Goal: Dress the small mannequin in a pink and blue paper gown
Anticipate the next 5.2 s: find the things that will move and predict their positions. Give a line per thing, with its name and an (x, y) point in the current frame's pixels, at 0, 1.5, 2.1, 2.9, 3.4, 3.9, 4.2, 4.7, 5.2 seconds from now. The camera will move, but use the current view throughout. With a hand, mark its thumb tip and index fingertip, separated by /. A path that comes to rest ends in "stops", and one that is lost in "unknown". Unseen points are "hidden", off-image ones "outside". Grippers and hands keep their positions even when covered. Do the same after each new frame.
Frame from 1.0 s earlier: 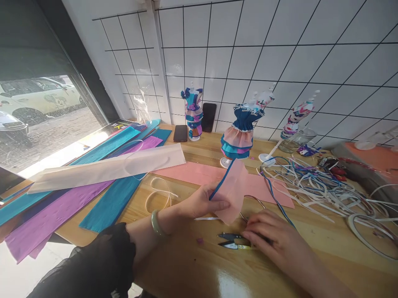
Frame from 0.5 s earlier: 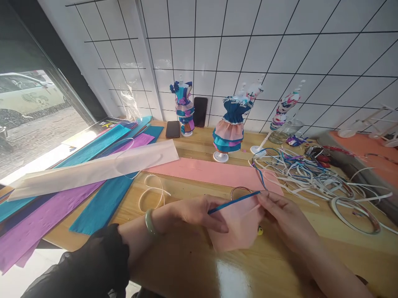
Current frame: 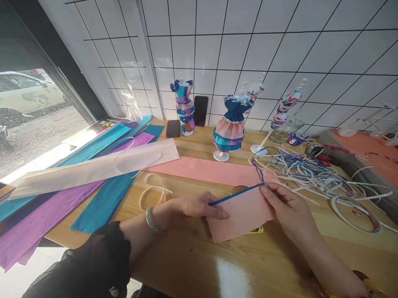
pink paper piece with blue trim: (240, 213) (219, 175) (223, 178) (225, 181) (224, 187) stops
small thread snips: (255, 232) (236, 213) (237, 209) (240, 211) (239, 210) (237, 207) stops
left hand: (230, 217)/(230, 224) (219, 185)/(221, 181) (223, 190)/(223, 188) (226, 195)/(227, 188) (228, 198)/(229, 192) stops
right hand: (261, 188)/(257, 189) (239, 211)/(233, 213) (236, 213)/(229, 216) (238, 206)/(239, 220) (237, 204)/(245, 226) (236, 205)/(245, 225) (236, 204)/(244, 224) (236, 204)/(239, 219) (237, 204)/(240, 222)

